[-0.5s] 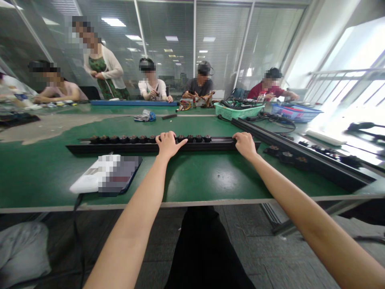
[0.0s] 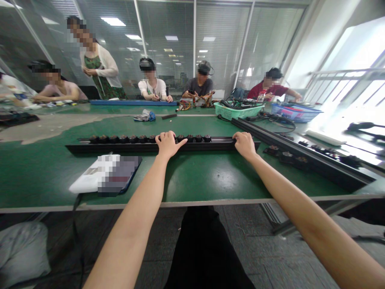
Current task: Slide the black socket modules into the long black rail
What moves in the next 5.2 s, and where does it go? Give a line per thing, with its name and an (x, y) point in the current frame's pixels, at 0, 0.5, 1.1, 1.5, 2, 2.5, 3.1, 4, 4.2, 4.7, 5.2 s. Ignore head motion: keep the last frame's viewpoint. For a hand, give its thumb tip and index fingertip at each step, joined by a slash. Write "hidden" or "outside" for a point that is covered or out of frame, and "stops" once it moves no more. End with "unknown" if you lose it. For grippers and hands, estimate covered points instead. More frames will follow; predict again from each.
right hand: (238, 140)/(231, 139) (238, 140)/(231, 139) (237, 140)/(231, 138) (238, 140)/(232, 138) (236, 137)/(236, 132) (238, 136)/(234, 135) stops

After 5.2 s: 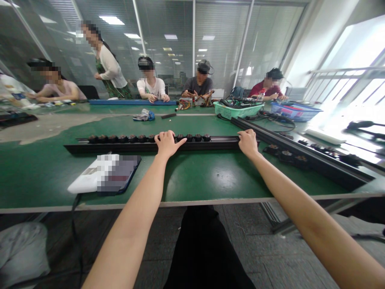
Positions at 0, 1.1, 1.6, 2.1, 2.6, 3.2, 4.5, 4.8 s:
black socket module: (241, 137) (245, 138) (246, 138) (247, 138) (248, 138) (249, 138) (252, 138) (252, 137)
right hand: (240, 136)/(235, 135) (245, 137)/(240, 134) (246, 137)/(241, 134) (247, 137)/(242, 134) (248, 136)/(243, 134) (248, 137)/(243, 134) (252, 137)/(247, 134) (253, 136)/(247, 134)

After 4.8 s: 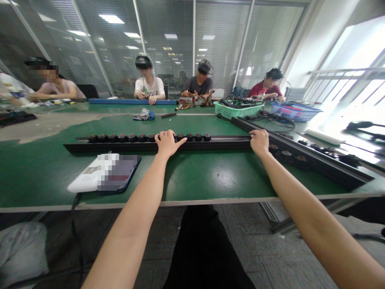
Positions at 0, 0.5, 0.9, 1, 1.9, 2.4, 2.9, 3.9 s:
black socket module: (253, 137) (253, 137) (255, 137) (256, 137) (258, 137) (261, 137) (264, 142) (270, 154)
right hand: (253, 136)/(247, 134) (253, 136)/(252, 132) (255, 136)/(251, 133) (255, 136)/(252, 133) (258, 136)/(254, 133) (260, 136)/(257, 134) (259, 139)/(263, 138) (206, 146)/(201, 136)

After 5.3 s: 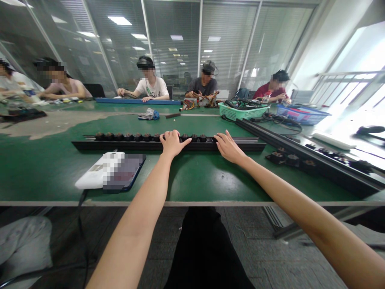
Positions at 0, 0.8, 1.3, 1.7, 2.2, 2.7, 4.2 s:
black socket module: (214, 140) (217, 139) (218, 140) (219, 140) (221, 140) (222, 140) (227, 140)
right hand: (217, 143)/(212, 136) (221, 143)/(213, 136) (219, 144)/(213, 139) (222, 144)/(214, 138) (223, 144)/(215, 137) (226, 142)/(217, 138) (227, 139)/(221, 139)

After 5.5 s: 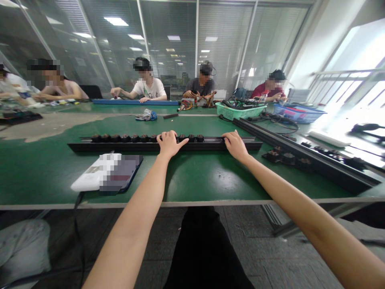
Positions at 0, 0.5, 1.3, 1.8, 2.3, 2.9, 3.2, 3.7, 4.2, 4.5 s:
black socket module: (226, 140) (226, 140) (227, 140) (228, 140) (229, 140) (230, 140) (230, 140) (231, 139) stops
right hand: (226, 139)/(219, 139) (227, 139)/(220, 139) (227, 139)/(221, 139) (228, 138)/(222, 139) (229, 139)/(223, 139) (230, 139)/(224, 139) (231, 139)/(224, 138) (232, 139)/(226, 138) (229, 139)/(228, 134) (231, 138)/(228, 135)

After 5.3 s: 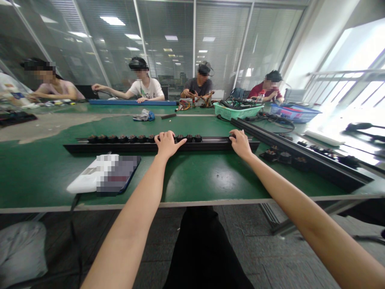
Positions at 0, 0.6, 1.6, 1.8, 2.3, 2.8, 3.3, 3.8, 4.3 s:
black socket module: (233, 138) (233, 137) (236, 138) (238, 138) (240, 138) (242, 137) (243, 137) stops
right hand: (231, 137)/(227, 135) (232, 138)/(227, 134) (233, 137)/(228, 135) (232, 136)/(234, 133) (231, 135)/(236, 139) (234, 135)/(238, 140) (236, 135)/(240, 140) (237, 135)/(241, 140) (239, 135)/(242, 139)

